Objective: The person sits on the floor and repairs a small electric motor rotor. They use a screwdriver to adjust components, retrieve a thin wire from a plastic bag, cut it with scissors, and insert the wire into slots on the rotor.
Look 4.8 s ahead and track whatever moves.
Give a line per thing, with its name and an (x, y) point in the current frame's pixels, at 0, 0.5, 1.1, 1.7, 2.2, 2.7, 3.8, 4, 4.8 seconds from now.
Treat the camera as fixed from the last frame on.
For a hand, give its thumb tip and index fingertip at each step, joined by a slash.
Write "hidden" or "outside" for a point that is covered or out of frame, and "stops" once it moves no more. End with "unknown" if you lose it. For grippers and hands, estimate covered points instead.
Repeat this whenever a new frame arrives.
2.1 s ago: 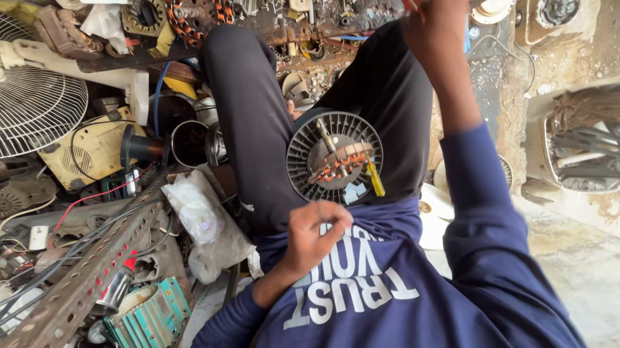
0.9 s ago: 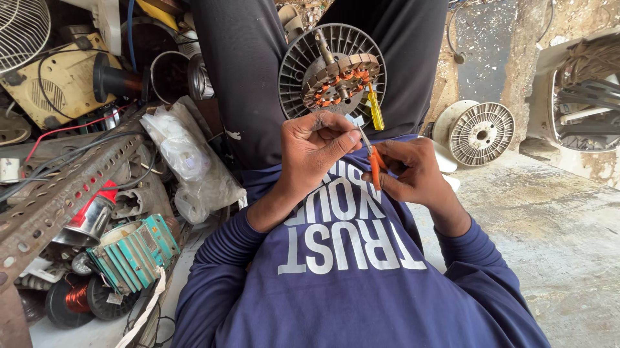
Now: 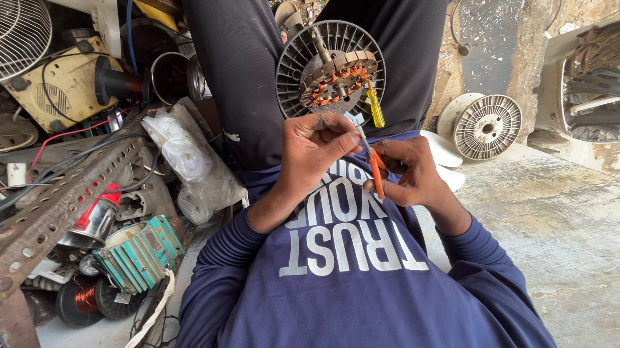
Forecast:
orange-handled scissors: (373, 159) (376, 151) (374, 156) (376, 161) (380, 162) (382, 157) (374, 92) stops
small insulation paper piece: (357, 136) (362, 137) (352, 130) (355, 136) (355, 135) (357, 134) (349, 113) (356, 113) (348, 111)
left hand: (356, 133)/(357, 129) (357, 136)/(360, 130) (351, 131)/(331, 92) (355, 135)/(337, 99) (356, 135)/(336, 103) (356, 134)/(337, 101) (342, 108)/(336, 96) (350, 108)/(341, 102) (351, 112)/(341, 104)
right hand: (365, 185)/(368, 163) (365, 173)/(371, 156) (367, 176)/(369, 150) (371, 181)/(374, 155) (375, 185)/(374, 165) (379, 173)/(387, 163) (359, 113)/(356, 112) (364, 116)/(362, 115) (352, 118)/(354, 112)

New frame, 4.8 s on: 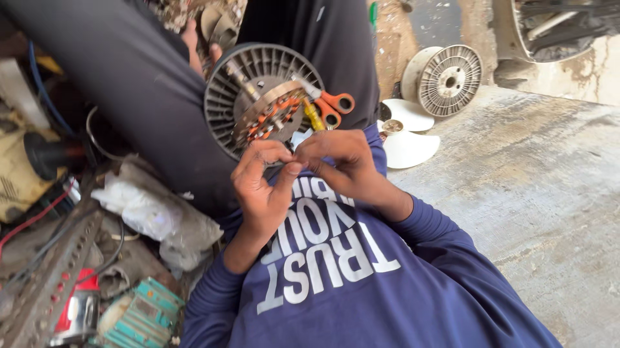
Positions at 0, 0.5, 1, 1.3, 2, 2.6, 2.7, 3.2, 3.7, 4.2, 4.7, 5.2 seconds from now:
copper-wound motor rotor with shaft: (270, 113) (270, 113) (270, 113) (270, 113) (272, 126) (271, 125) (271, 124) (269, 122) (269, 121) (271, 124) (274, 135) (279, 136)
small insulation paper piece: (295, 159) (302, 169) (307, 167) (300, 157) (285, 129) (275, 132) (271, 133) hidden hidden hidden hidden hidden
left hand: (298, 164)/(286, 156) (299, 159)/(299, 167) (303, 161)/(302, 160) (298, 155)/(298, 160) (263, 139)/(254, 124) (262, 142)/(259, 126) (262, 141)/(259, 128) (268, 134)/(256, 127) (269, 130)/(257, 124) (266, 137)/(257, 124) (264, 154)/(254, 136) (265, 149)/(265, 139)
right hand: (303, 162)/(302, 159) (312, 169)/(308, 161) (314, 166)/(310, 161) (306, 161)/(307, 157) (292, 122)/(289, 126) (280, 130)/(277, 129) (279, 128)/(274, 128) (275, 124)/(272, 125) (273, 121)/(265, 121) (275, 129)/(272, 127) (277, 145)/(293, 135) (282, 143)/(297, 136)

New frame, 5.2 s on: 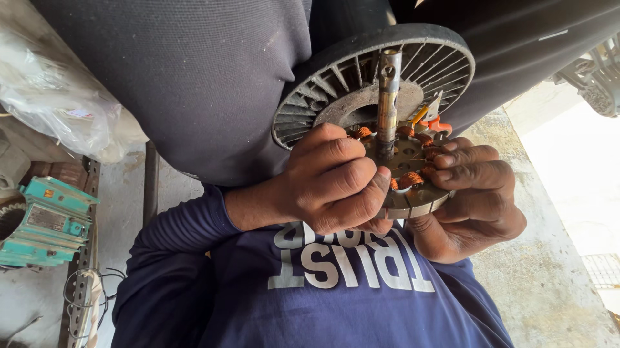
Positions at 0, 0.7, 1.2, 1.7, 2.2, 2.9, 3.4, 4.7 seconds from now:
orange-handled scissors: (433, 116) (433, 116) (433, 116) (433, 116) (433, 116) (398, 214) (388, 231) (402, 236)
copper-wound motor rotor with shaft: (395, 169) (421, 163) (428, 171) (426, 176) stops
small insulation paper piece: hidden hidden hidden hidden (401, 224) (419, 275) (423, 294) (422, 296)
left hand: (389, 208)/(386, 178) (412, 211)/(414, 169) (444, 205)/(470, 194) (398, 244)/(403, 248) (398, 225)/(390, 222) (407, 278)/(412, 274) (414, 296)/(418, 290) (418, 290)/(451, 291)
right hand: (409, 204)/(437, 209) (427, 189)/(432, 198) (471, 196)/(480, 184) (405, 168)/(410, 165) (428, 196)/(435, 194) (391, 262)/(412, 243) (375, 278)/(396, 254) (393, 262)/(412, 246)

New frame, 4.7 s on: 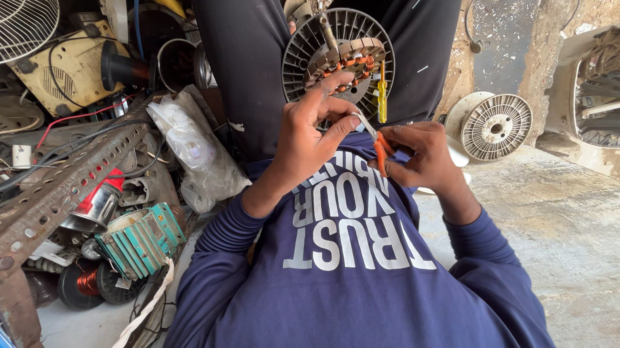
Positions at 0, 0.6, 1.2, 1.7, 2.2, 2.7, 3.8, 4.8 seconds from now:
orange-handled scissors: (379, 144) (385, 148) (388, 147) (414, 95) (382, 97) stops
small insulation paper piece: (357, 115) (358, 124) (358, 122) (353, 114) (344, 122) (351, 131) (353, 135) (360, 132)
left hand: (357, 117)/(348, 76) (359, 126)/(353, 77) (362, 126)/(357, 74) (350, 115)/(351, 111) (344, 126)/(342, 119) (349, 132)/(345, 125) (349, 134)/(334, 128) (357, 130)/(352, 134)
right hand: (376, 161)/(379, 136) (391, 167)/(384, 141) (393, 162)/(386, 141) (401, 113)/(415, 99) (388, 116)/(394, 107) (353, 136)/(353, 130) (354, 142)/(358, 131) (368, 135)/(366, 128)

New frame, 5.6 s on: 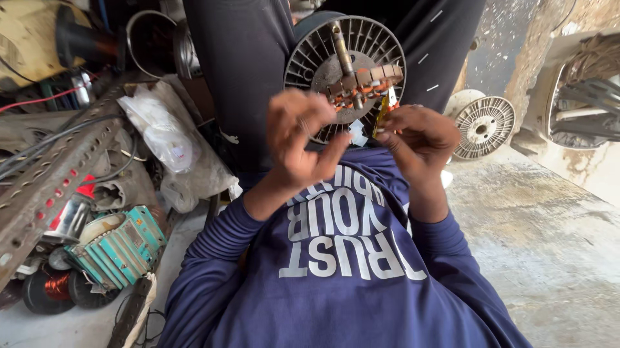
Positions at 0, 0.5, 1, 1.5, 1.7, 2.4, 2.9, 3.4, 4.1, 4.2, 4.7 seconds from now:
copper-wound motor rotor with shaft: (360, 87) (348, 94) (355, 97) (356, 96) (357, 94) (357, 94) (353, 104) (351, 104) (366, 106) (368, 102) (386, 90)
small insulation paper piece: (381, 130) (369, 94) (364, 98) (357, 96) (357, 94) hidden hidden hidden hidden hidden hidden
left hand: (353, 132)/(332, 109) (342, 104)/(338, 76) (345, 102)/(343, 90) (353, 100)/(343, 90) (352, 99)/(344, 90) (347, 98)/(350, 80) (351, 105)/(342, 84) (347, 94)/(344, 85) (368, 110)/(361, 88) (374, 105)/(368, 86) (390, 87)/(383, 65)
right hand: (381, 130)/(386, 129) (373, 90)/(376, 93) (370, 96)/(373, 97) (363, 96)/(365, 93) (364, 93)/(365, 90) (359, 95)/(360, 88) (362, 107)/(377, 111) (359, 106)/(378, 108) (395, 109)/(396, 108) (407, 115)/(409, 108) (373, 151)/(376, 138)

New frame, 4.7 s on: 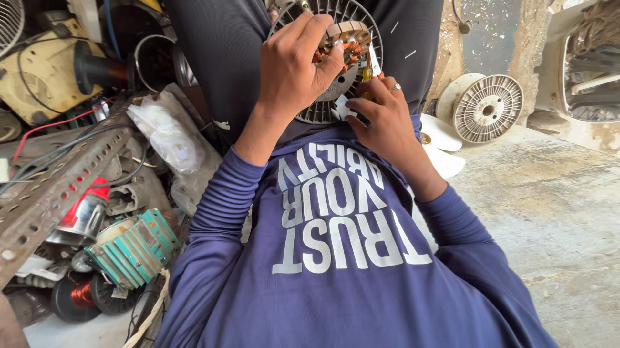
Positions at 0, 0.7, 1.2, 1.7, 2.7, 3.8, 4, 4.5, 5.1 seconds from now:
orange-handled scissors: (376, 70) (376, 70) (376, 70) (378, 96) (348, 154) (355, 157) (353, 158) (357, 155) (356, 153)
copper-wound motor rotor with shaft: (341, 50) (335, 54) (332, 62) stops
small insulation paper piece: hidden (370, 99) (346, 115) (317, 113) (334, 127) (342, 127) (340, 126) (341, 124) (348, 137)
left hand: (339, 43)/(329, 23) (337, 43)/(323, 29) (343, 125)/(337, 125) (316, 117)/(316, 110) (327, 130)/(328, 123) (334, 129)/(334, 123) (333, 128)/(334, 123) (333, 128)/(333, 120) (340, 133)/(340, 127)
right hand: (351, 121)/(349, 106) (372, 104)/(373, 100) (361, 121)/(357, 110) (387, 114)/(392, 81) (339, 180)/(340, 150) (347, 185)/(351, 157) (345, 184)/(349, 157) (348, 180)/(358, 164) (348, 175)/(356, 159)

